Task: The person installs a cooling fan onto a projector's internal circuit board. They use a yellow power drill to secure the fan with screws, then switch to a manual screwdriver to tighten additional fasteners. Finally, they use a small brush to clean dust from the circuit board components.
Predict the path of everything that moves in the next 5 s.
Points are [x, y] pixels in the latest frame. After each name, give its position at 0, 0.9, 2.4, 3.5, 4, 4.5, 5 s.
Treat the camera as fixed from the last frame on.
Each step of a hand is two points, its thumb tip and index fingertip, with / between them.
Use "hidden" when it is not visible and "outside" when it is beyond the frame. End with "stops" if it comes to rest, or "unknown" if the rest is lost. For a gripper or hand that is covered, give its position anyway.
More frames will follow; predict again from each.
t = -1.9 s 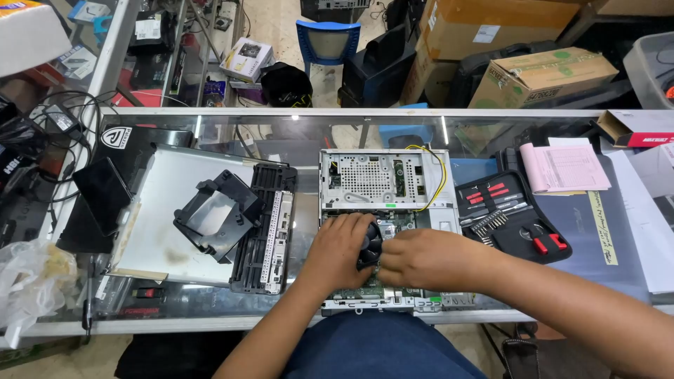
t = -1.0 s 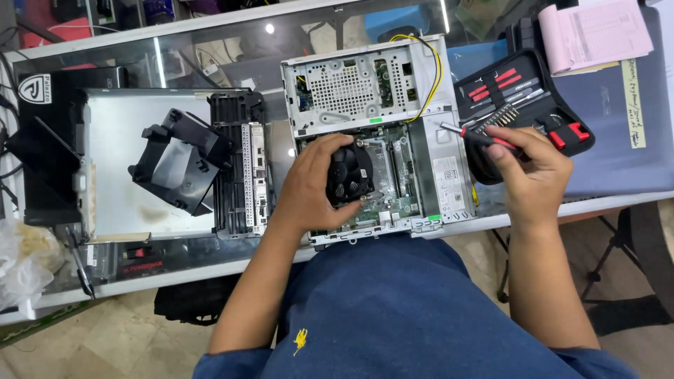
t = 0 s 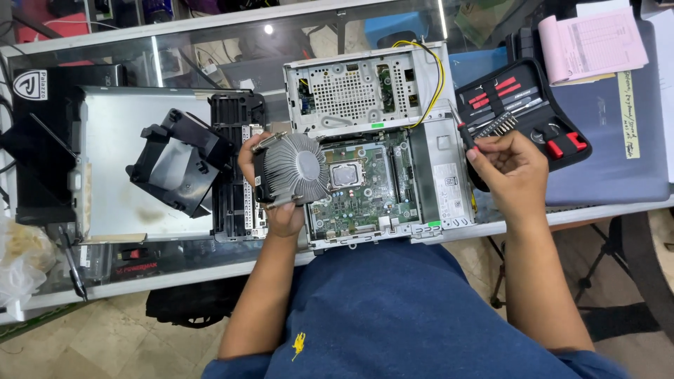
black cooling fan with heatsink: [290, 168] [281, 167] [277, 166] [350, 78] [348, 82] [339, 82] [339, 82]
small red and black screwdriver: [464, 135] [446, 103] stops
left hand: [295, 194]/[256, 136] [274, 194]/[244, 132] [264, 202]/[240, 138] [362, 119]/[361, 40] [362, 118]/[354, 44] [368, 122]/[334, 37] [364, 124]/[321, 52]
right hand: [470, 151]/[483, 148] [436, 111]/[450, 94] [315, 169]/[319, 162] [451, 184]/[441, 172] [516, 180]/[511, 169] [473, 214]/[475, 189] [493, 195]/[520, 162]

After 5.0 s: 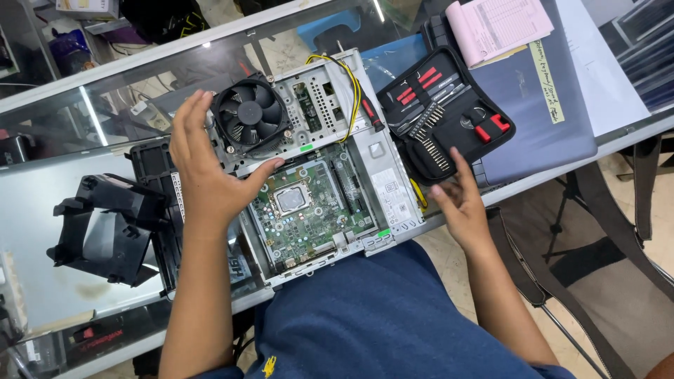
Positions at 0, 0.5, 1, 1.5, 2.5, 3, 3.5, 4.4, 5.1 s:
open black tool kit case: [445, 114] [504, 107] [494, 113] stops
pink receipt pad: [500, 27] [500, 27] [500, 27] [500, 27] [500, 27] [500, 27] [500, 27] outside [362, 59]
left hand: [280, 156]/[211, 95] [280, 164]/[203, 105] [102, 189]/[80, 157] [185, 86]/[200, 72] [235, 80]/[251, 80] [154, 112]/[157, 90] [236, 209]/[210, 176] [236, 220]/[214, 188] [239, 222]/[208, 189]
right hand: [434, 188]/[452, 150] [524, 154]/[530, 142] [543, 150]/[578, 132] [379, 57]/[344, 48] [349, 66]/[335, 42] [387, 151]/[375, 121] [404, 171]/[396, 144] [471, 3]/outside [398, 127]/[389, 99]

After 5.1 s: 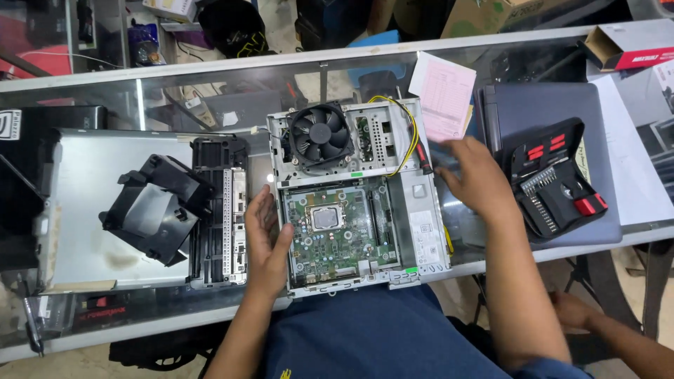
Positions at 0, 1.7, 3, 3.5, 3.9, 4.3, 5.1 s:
long yellow and black screwdriver: [449, 240] [563, 50] outside outside [594, 17] outside [523, 215]
left hand: [291, 228]/[265, 192] [341, 180]/[339, 100] [356, 161]/[341, 98] [331, 164]/[321, 100] [333, 177]/[320, 113] [354, 172]/[339, 107] [355, 158]/[332, 89]
right hand: [441, 175]/[439, 148] outside/[580, 18] outside [549, 16]/outside [491, 71]/outside unknown

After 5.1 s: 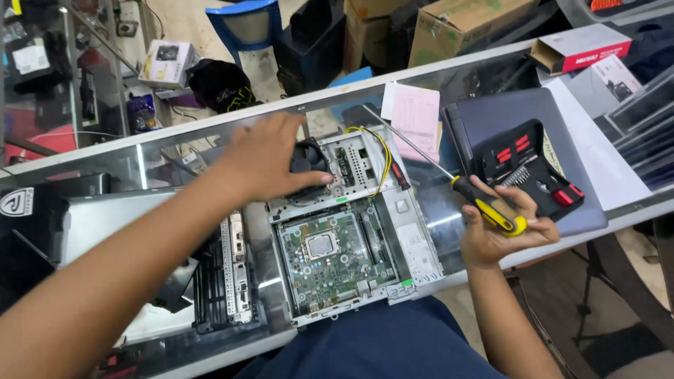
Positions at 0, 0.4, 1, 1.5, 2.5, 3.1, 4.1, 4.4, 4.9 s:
pink receipt pad: [414, 121] [414, 121] [414, 121] [414, 121] [414, 121] [423, 121] [430, 92] stops
long yellow and black screwdriver: [484, 205] [467, 223] [430, 230] stops
right hand: [475, 205]/[527, 223] [469, 231]/[499, 237] [428, 247]/[424, 233] [415, 175]/[409, 153] [420, 202]/[421, 187] [423, 171]/[413, 149] [470, 90]/[439, 92] [471, 89]/[440, 92] [479, 87]/[457, 60]

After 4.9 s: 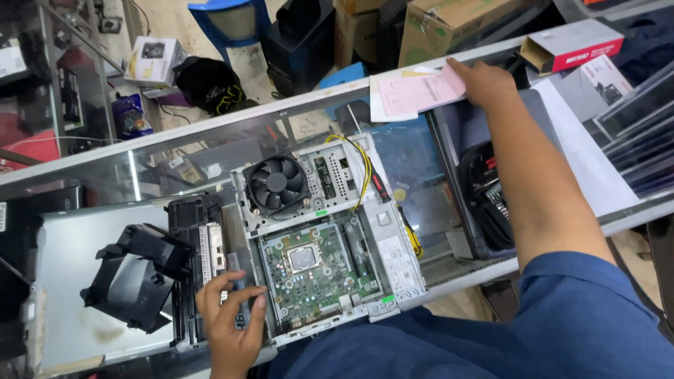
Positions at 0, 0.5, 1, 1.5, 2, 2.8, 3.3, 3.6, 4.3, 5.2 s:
open black tool kit case: [491, 197] [491, 197] [491, 197] [491, 197] [491, 197] [518, 182] [517, 183] [516, 183] [501, 180] [500, 188]
left hand: [260, 293]/[265, 288] [263, 288]/[268, 281] [261, 289]/[265, 282] [261, 292]/[266, 284] [256, 294]/[261, 286] [272, 289]/[277, 284] [277, 286]/[276, 279] [277, 275]/[277, 269] [236, 300]/[226, 277] [270, 304]/[247, 275]
right hand: [472, 85]/[449, 57] [441, 89]/[448, 66] [372, 135]/[383, 76] [372, 131]/[381, 80] [372, 106]/[389, 72] [544, 175]/[557, 158] [516, 237]/[548, 196] [530, 215]/[546, 194] [496, 194]/[502, 171] [377, 201]/[376, 166]

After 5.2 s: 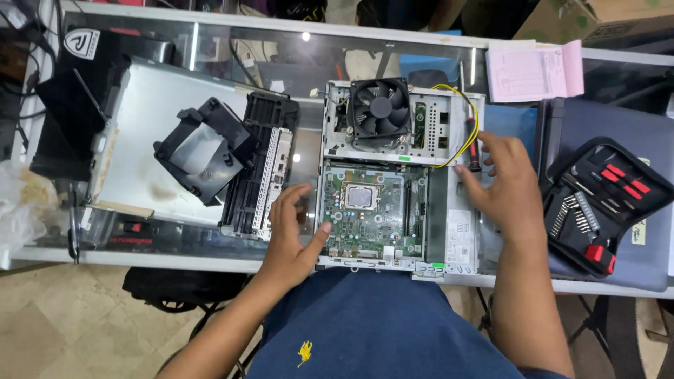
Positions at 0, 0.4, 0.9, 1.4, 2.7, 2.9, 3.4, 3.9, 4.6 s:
small red and black screwdriver: [474, 151] [474, 148] [525, 150] [447, 154] hidden hidden hidden hidden hidden
left hand: [328, 225]/[312, 190] [360, 219]/[353, 179] [378, 163]/[367, 125] [394, 160]/[404, 109] [394, 145]/[397, 96] [394, 145]/[396, 97] [398, 146]/[395, 99] [398, 146]/[396, 98] [392, 141]/[390, 94]
right hand: [461, 170]/[479, 133] [464, 152]/[476, 125] [527, 163]/[526, 136] [468, 162]/[456, 150] [414, 131]/[424, 122] [412, 133]/[420, 124] [410, 137]/[407, 124] [415, 131]/[418, 110] [410, 120]/[421, 98]

